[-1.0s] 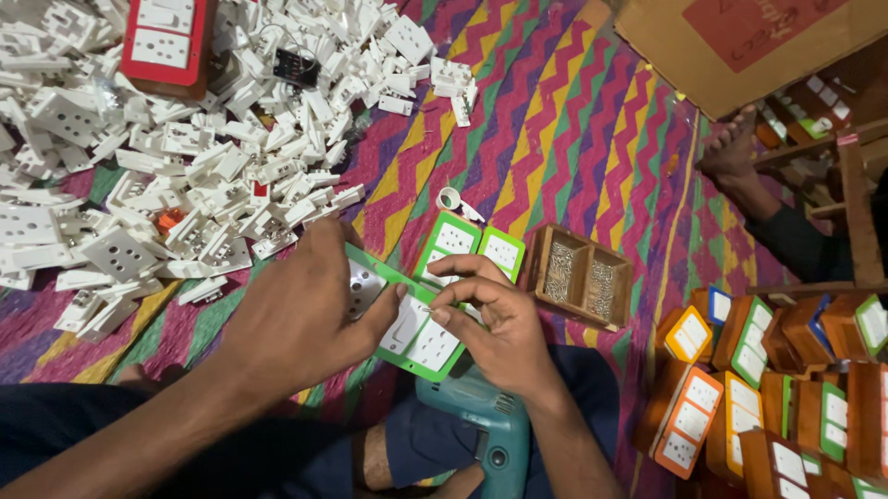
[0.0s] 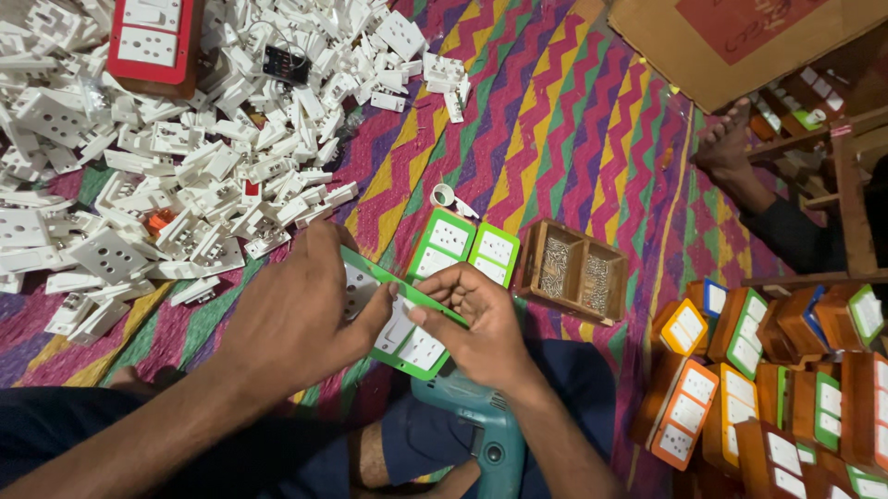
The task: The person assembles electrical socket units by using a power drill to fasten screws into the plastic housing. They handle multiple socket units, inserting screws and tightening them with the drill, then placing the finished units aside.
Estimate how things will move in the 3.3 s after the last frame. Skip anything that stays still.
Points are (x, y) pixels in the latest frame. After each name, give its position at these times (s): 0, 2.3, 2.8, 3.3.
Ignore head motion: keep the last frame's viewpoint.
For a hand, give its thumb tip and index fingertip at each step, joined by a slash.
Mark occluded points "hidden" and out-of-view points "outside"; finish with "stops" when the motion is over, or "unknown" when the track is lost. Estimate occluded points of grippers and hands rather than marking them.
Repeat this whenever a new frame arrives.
green faceplate with white sockets and switch: (393, 316) (319, 196) (338, 268) (423, 244)
left hand: (384, 295)/(337, 250) (301, 166)/(332, 217) (344, 247)/(365, 302) (408, 273)/(428, 267)
right hand: (413, 314)/(419, 292) (596, 233)/(604, 233) (525, 272)/(524, 256) (422, 251)/(423, 243)

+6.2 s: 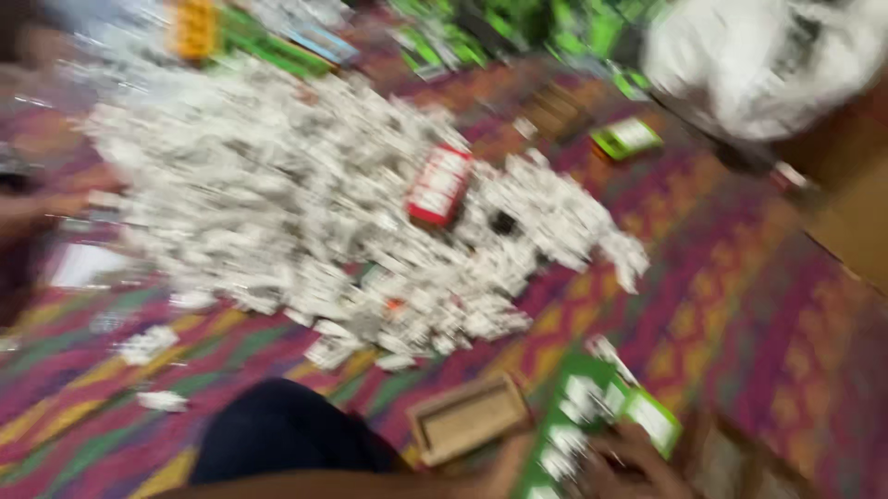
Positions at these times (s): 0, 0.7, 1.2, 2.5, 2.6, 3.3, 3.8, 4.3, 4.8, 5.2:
green faceplate with white sockets and switch: (570, 432) (545, 459) (512, 462) (548, 462) (544, 463) (543, 461) (560, 483) outside outside outside
right hand: (594, 438)/(595, 421) (597, 471)/(598, 451) outside (780, 498)/(786, 493) (776, 498)/(783, 487) outside outside outside outside outside

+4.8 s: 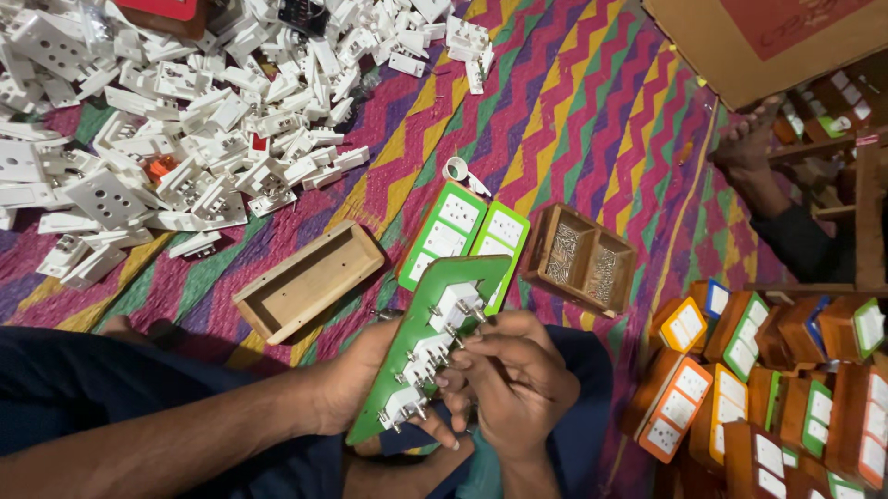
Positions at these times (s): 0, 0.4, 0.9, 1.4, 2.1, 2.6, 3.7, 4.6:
green faceplate with white sockets and switch: (429, 348) (432, 350) (429, 350) (425, 351) (423, 343) (422, 343) (378, 274) (336, 290)
teal power drill: (480, 464) (480, 464) (480, 464) (480, 464) (480, 464) (480, 464) (454, 390) (477, 396)
left hand: (427, 309)/(461, 373) (434, 308)/(463, 372) (434, 315)/(457, 373) (430, 324)/(449, 379) (429, 312)/(428, 384) (431, 311)/(435, 375) (380, 251)/(344, 264) (360, 293)/(353, 244)
right hand: (468, 347)/(476, 344) (467, 348)/(478, 344) (464, 348)/(476, 342) (449, 356)/(472, 352) (559, 388)/(481, 351) (547, 400)/(462, 342) (452, 413)/(496, 366) (476, 438)/(484, 392)

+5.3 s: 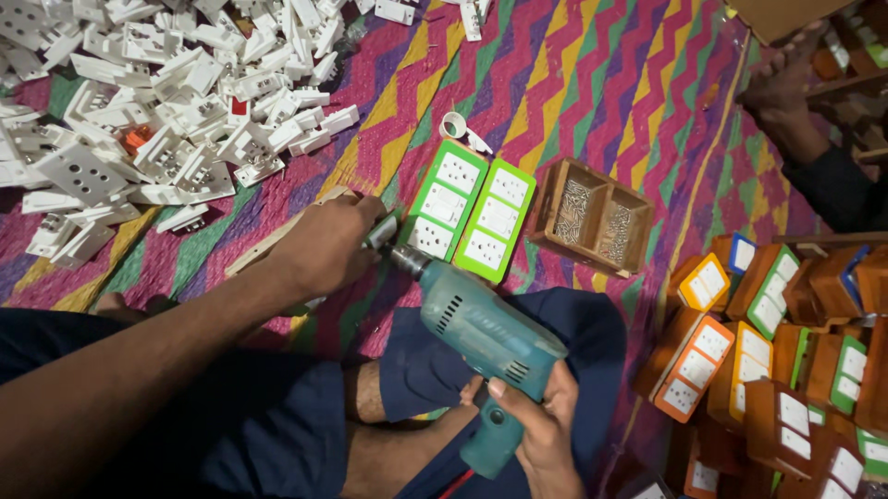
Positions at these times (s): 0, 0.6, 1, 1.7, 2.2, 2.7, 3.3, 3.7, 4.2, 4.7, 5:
green faceplate with white sockets and switch: (347, 263) (346, 263) (346, 265) (346, 262) (348, 262) (339, 270) (347, 273) (343, 264) (363, 275) stops
teal power drill: (497, 340) (491, 333) (492, 333) (491, 332) (486, 331) (478, 332) (496, 338) (500, 338) (501, 338) (502, 339) (511, 343)
left hand: (370, 255)/(374, 219) (373, 256)/(384, 214) (372, 252)/(379, 222) (370, 253)/(388, 216) (366, 244)/(369, 216) (369, 241)/(360, 224) (366, 265)/(361, 226) (370, 246)/(360, 203) (384, 233)/(382, 236) (390, 203)/(370, 229) (394, 209)/(380, 235)
right hand: (497, 384)/(502, 344) (497, 377)/(498, 337) (494, 376)/(502, 342) (498, 376)/(509, 336) (492, 372)/(490, 339) (473, 371)/(483, 312) (498, 381)/(489, 344) (505, 383)/(493, 346) (504, 388)/(493, 349) (505, 387)/(491, 350) (513, 388)/(504, 344)

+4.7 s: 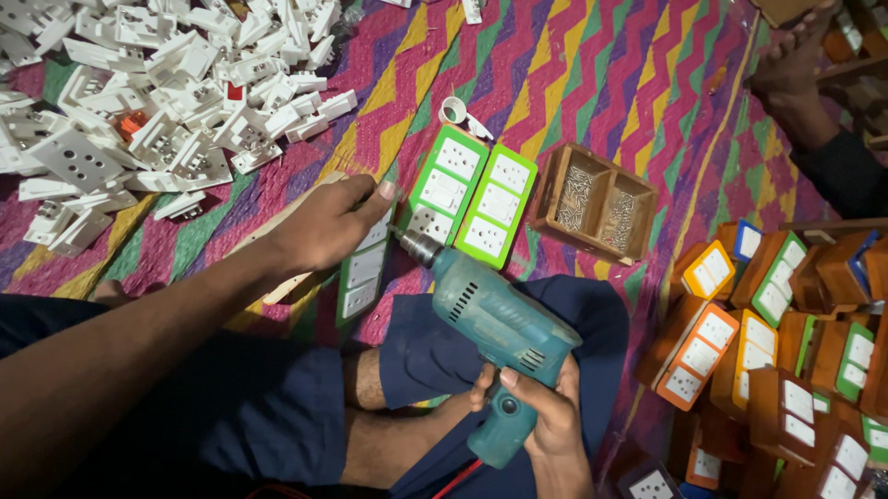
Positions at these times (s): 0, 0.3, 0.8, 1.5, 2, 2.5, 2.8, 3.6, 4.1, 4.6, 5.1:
green faceplate with white sockets and switch: (365, 258) (364, 258) (356, 275) (348, 273) (348, 273) (354, 267) (358, 259) (344, 246) (340, 250) stops
teal power drill: (506, 322) (512, 327) (505, 330) (494, 337) (493, 338) (499, 336) (497, 331) (474, 323) (471, 323) stops
empty rectangular wooden housing box: (294, 238) (294, 238) (294, 238) (294, 238) (294, 238) (294, 238) (294, 238) (299, 191) (310, 189) stops
left hand: (392, 186)/(371, 214) (395, 193)/(381, 221) (396, 229)/(379, 222) (388, 219)/(381, 221) (385, 209)/(350, 203) (398, 224)/(390, 221) (382, 220)/(368, 222) (360, 186)/(361, 207) (360, 185)/(353, 229) (359, 184)/(348, 232) (358, 186)/(345, 233)
right hand: (509, 373)/(495, 335) (517, 373)/(508, 329) (513, 385)/(503, 338) (506, 389)/(496, 342) (503, 391)/(494, 343) (511, 385)/(493, 344) (506, 382)/(489, 340) (477, 375)/(480, 320) (474, 374)/(481, 310) (471, 368)/(476, 314) (474, 357)/(474, 323)

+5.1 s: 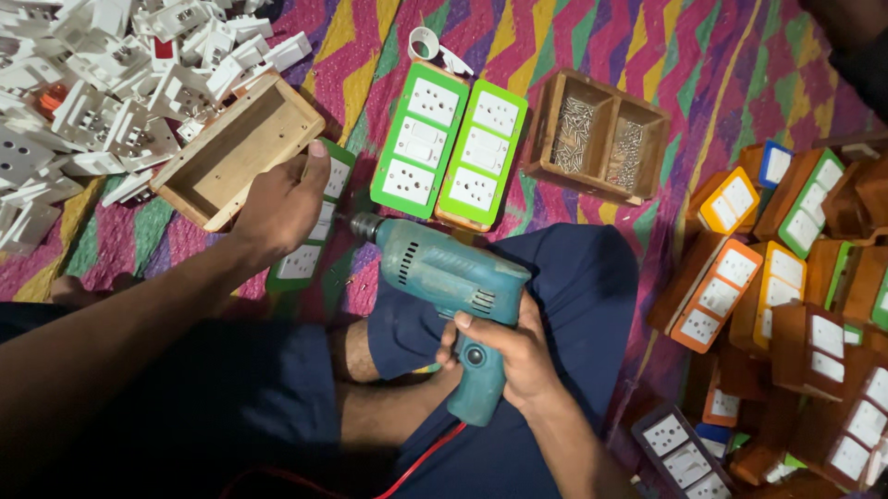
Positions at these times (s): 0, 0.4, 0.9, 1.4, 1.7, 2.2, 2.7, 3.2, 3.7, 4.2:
green faceplate with white sockets and switch: (311, 218) (311, 218) (309, 220) (312, 160) (284, 149) (243, 176) (1, 267) (191, 224) (158, 234) (275, 268)
teal power drill: (455, 277) (455, 279) (456, 279) (508, 260) (527, 251) (512, 257) (495, 268) (494, 269) (429, 296) (463, 275)
left hand: (321, 143)/(318, 197) (320, 144)/(321, 186) (320, 142)/(318, 198) (251, 70)/(322, 126) (167, 24)/(285, 52) outside/(267, 90) outside/(57, 245) outside/(201, 129) (73, 4)/(237, 109) (272, 112)/(319, 209)
right hand: (462, 320)/(462, 282) (462, 318)/(460, 285) (462, 318)/(458, 283) (534, 327)/(498, 285) (553, 318)/(514, 285) (539, 327)/(501, 284) (517, 327)/(487, 279) (511, 333)/(483, 288) (429, 330)/(443, 283) (315, 358)/(330, 264)

